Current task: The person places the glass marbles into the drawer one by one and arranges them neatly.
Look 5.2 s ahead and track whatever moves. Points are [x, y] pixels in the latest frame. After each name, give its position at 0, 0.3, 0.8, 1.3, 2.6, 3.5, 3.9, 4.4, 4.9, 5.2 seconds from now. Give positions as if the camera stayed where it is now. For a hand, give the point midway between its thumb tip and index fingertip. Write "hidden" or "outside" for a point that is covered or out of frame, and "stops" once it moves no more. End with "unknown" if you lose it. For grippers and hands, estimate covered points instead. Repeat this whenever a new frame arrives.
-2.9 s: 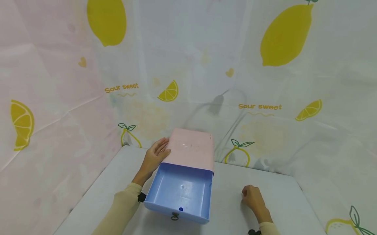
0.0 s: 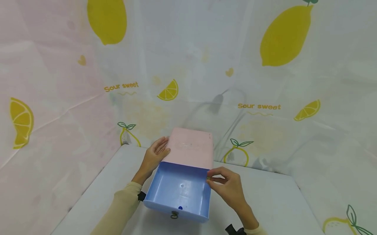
green glass marble: [209, 178] [201, 186] [196, 192] [197, 195] [199, 211] stops
right hand: [204, 180] [197, 188] [192, 194] [192, 199] [189, 195] [181, 224] outside [164, 226] [167, 216] [167, 216]

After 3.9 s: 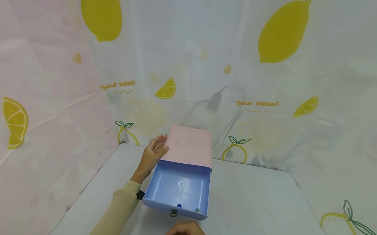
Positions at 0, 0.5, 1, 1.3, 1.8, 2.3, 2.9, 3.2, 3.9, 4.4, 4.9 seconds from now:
blue plastic drawer: [178, 191] [178, 191] [178, 190] [178, 190] [177, 190] [179, 185] [181, 180] [182, 178] [184, 173] [184, 170] [184, 169]
right hand: outside [162, 225] [165, 215] [166, 215] [162, 217] [167, 207] [170, 195] [171, 190] [174, 181] [176, 176] [177, 173]

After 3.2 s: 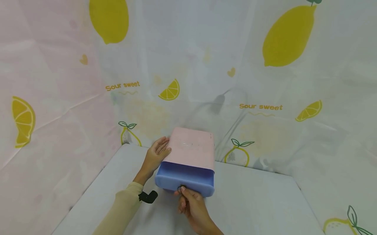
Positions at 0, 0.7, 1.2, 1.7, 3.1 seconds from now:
blue plastic drawer: [185, 180] [187, 175] [187, 172] stops
right hand: [174, 192] [177, 182] [179, 177] stops

